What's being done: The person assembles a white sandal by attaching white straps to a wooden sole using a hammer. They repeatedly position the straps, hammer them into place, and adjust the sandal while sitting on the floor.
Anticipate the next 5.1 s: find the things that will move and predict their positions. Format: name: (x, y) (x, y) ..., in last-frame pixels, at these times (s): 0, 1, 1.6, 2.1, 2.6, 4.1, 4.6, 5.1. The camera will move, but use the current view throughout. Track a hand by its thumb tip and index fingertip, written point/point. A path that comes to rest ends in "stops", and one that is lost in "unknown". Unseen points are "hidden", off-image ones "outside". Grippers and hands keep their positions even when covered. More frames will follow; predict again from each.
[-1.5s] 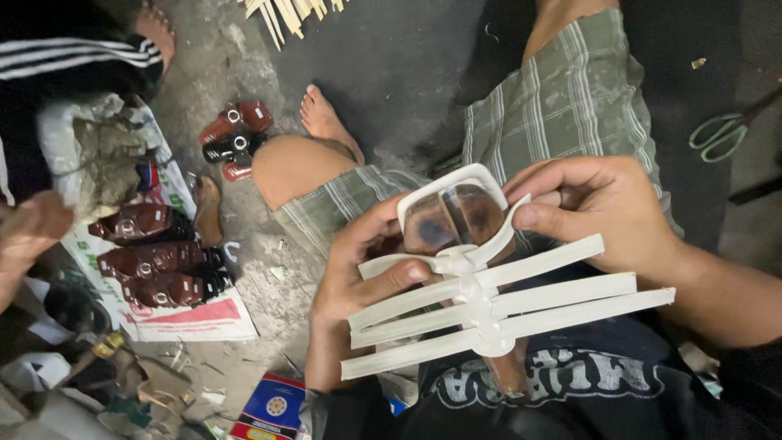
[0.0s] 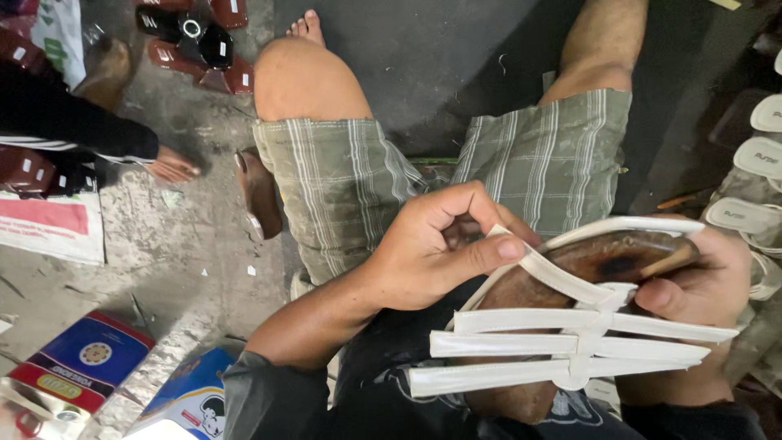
brown wooden shoe last: (562, 312) (517, 257) (489, 247) (511, 252) (512, 252) (624, 353) (528, 271) (419, 283)
white strappy sandal: (580, 312) (538, 256) (506, 243) (524, 254) (528, 251) (636, 325) (552, 264) (405, 274)
left hand: (508, 247)/(493, 243) (469, 222)/(491, 209) (448, 244)/(471, 233) (488, 286)/(488, 236) (492, 282)/(495, 231) (466, 314)/(486, 282) (439, 316)/(463, 253) (411, 334)/(424, 265)
right hand: (646, 285)/(627, 242) (586, 219)/(564, 180) (602, 302)/(580, 282) (549, 315)/(545, 293) (552, 304)/(547, 257) (647, 326)/(638, 285) (568, 312)/(553, 269) (500, 305)/(500, 298)

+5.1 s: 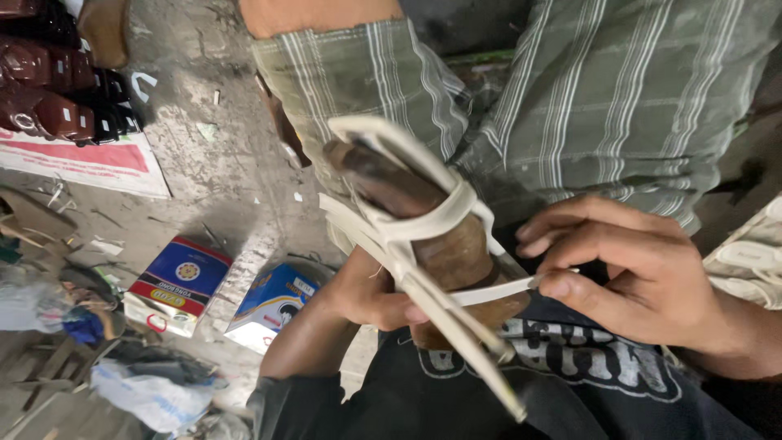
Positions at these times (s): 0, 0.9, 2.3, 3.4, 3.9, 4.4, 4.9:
brown wooden shoe last: (440, 244) (451, 260) (533, 227) (521, 237) (604, 238) (629, 269) (583, 317)
white strappy sandal: (422, 238) (447, 256) (548, 217) (511, 223) (649, 240) (650, 266) (603, 291)
left hand: (431, 311)/(447, 217) (455, 351)/(490, 236) (552, 301)/(487, 183) (536, 313)/(489, 183) (524, 286)/(500, 222) (539, 245)/(531, 231) (510, 278)/(644, 175)
right hand: (544, 284)/(545, 270) (518, 284)/(458, 201) (672, 220)/(667, 205) (599, 220)/(577, 190) outside/(734, 96) outside outside/(705, 163)

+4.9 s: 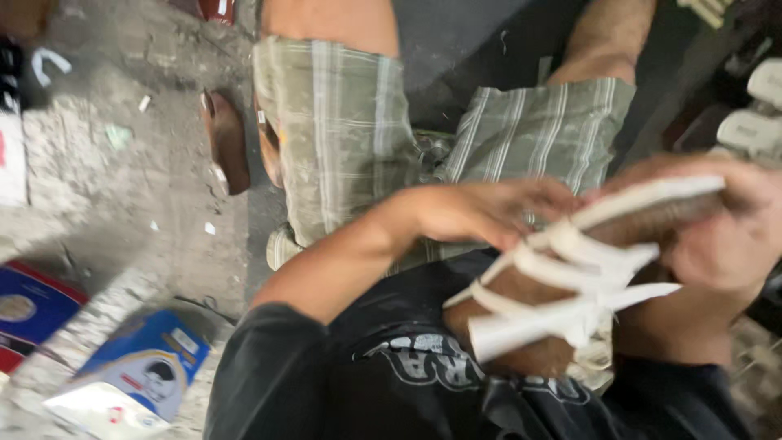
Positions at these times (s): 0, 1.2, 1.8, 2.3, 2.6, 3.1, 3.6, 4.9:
brown wooden shoe last: (562, 287) (460, 254) (567, 255) (570, 276) (566, 288) (563, 198) hidden (521, 172)
white strappy sandal: (574, 269) (455, 252) (575, 243) (587, 257) (578, 268) (635, 245) (572, 173) (539, 190)
left hand: (517, 247)/(585, 205) (427, 293)/(486, 219) (535, 281)/(520, 208) (504, 253)/(488, 256) (512, 266)/(507, 262) (560, 267)/(567, 187) (507, 168)/(514, 84) (505, 132)/(492, 102)
right hand: (695, 195)/(636, 180) (505, 283)/(494, 269) (634, 229)/(566, 160) (696, 210)/(631, 192) (721, 233)/(652, 207) (715, 204)/(690, 188) (523, 213)/(524, 210) (584, 297)/(593, 263)

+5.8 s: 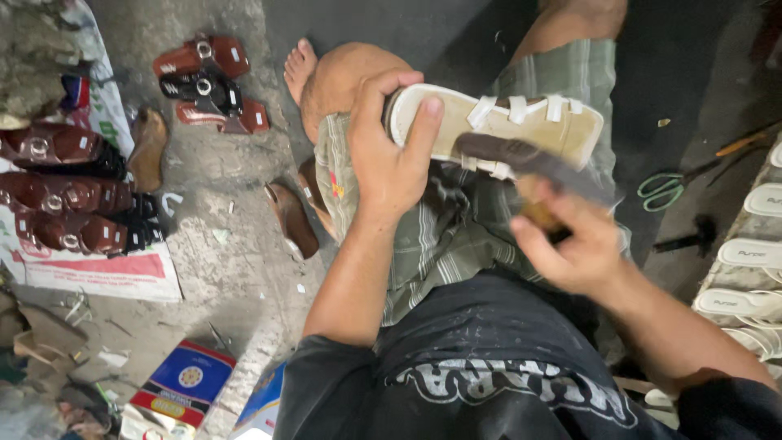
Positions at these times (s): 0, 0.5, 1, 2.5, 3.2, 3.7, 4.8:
brown wooden shoe last: (489, 116) hidden hidden hidden hidden hidden (470, 91)
white strappy sandal: (495, 128) (498, 129) (496, 130) (500, 112) (503, 107) (502, 112) (502, 125)
wooden-handled hammer: (540, 189) (605, 227) (714, 313) (780, 152) (688, 216) (726, 216) hidden
left hand: (434, 102)/(412, 82) (430, 94)/(411, 73) (425, 91)/(409, 71) (424, 86)/(404, 62) (433, 75)/(419, 62) (424, 84)/(407, 66) (421, 106)/(394, 75)
right hand: (551, 239)/(560, 207) (593, 271)/(605, 237) (595, 274)/(611, 238) (725, 221)/outside (672, 269)/(698, 229) (635, 214)/(639, 163) (631, 122)/(640, 125)

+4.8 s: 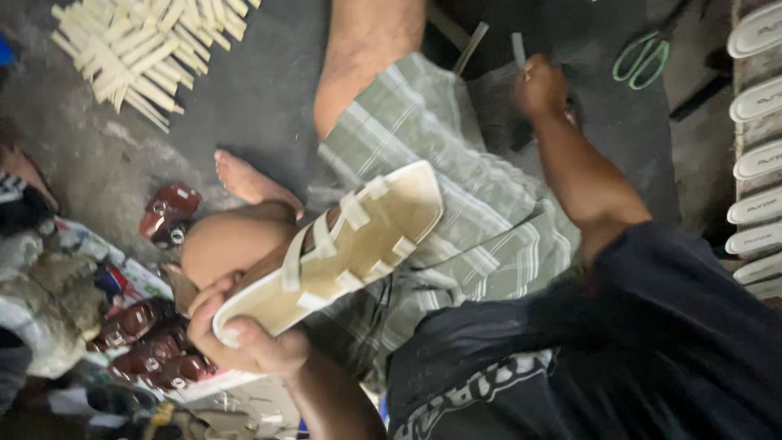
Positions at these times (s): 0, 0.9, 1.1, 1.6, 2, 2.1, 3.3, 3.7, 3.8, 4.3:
brown wooden shoe last: (287, 251) (281, 301) (283, 295) (320, 278) (306, 387) (302, 389) (494, 319) (497, 304) (497, 301) (483, 312)
white strappy sandal: (336, 251) (339, 279) (337, 276) (383, 268) (306, 336) (302, 339) hidden hidden hidden hidden
flat gray shank strip: (519, 51) (362, 265) (370, 255) (364, 277) hidden hidden hidden hidden hidden hidden
left hand: (234, 327)/(214, 294) (323, 287)/(262, 293) (317, 286)/(261, 292) (264, 336)/(235, 297) (227, 414)/(259, 291) (221, 414)/(255, 297) (457, 308)/(439, 270) (465, 305)/(442, 266) (467, 304)/(443, 266) (431, 301)/(366, 242)
right hand: (519, 67)/(529, 64) (351, 281)/(359, 244) (369, 263)/(385, 218) (475, 210)/(495, 190) (408, 344)/(374, 317) (411, 348)/(372, 317) unknown

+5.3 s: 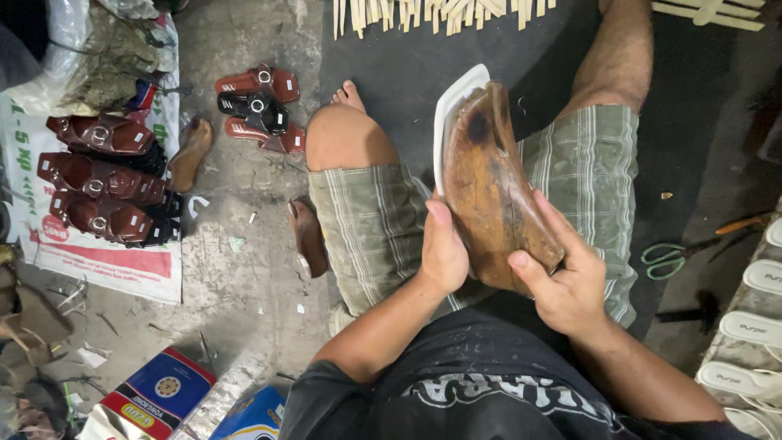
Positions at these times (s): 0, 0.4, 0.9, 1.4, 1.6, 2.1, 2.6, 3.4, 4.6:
brown wooden shoe last: (495, 196) (508, 269) (502, 276) (477, 223) (462, 200) (457, 195) (460, 217) (493, 248) (489, 266)
white sandal insole: (450, 134) (504, 181) (496, 193) (504, 134) (476, 125) (470, 124) (486, 142) (542, 156) (517, 174)
cream multi-strap sandal upper: (709, 10) hidden hidden hidden hidden (687, 109) (619, 163) (597, 115) (523, 158)
left hand: (430, 204)/(465, 167) (456, 225)/(510, 235) (449, 221)/(515, 229) (487, 166)/(479, 145) (463, 149)/(447, 130) (461, 146)/(444, 128) (469, 166)/(457, 140) (508, 199)/(511, 161) (497, 222)/(501, 182)
right hand: (515, 260)/(536, 204) (584, 174)/(578, 154) (562, 181)/(557, 168) (709, 36)/(710, 35) (694, 55)/(703, 49) (672, 98)/(678, 80) (621, 142)/(625, 113) (644, 133)/(646, 126) (554, 183)/(561, 131)

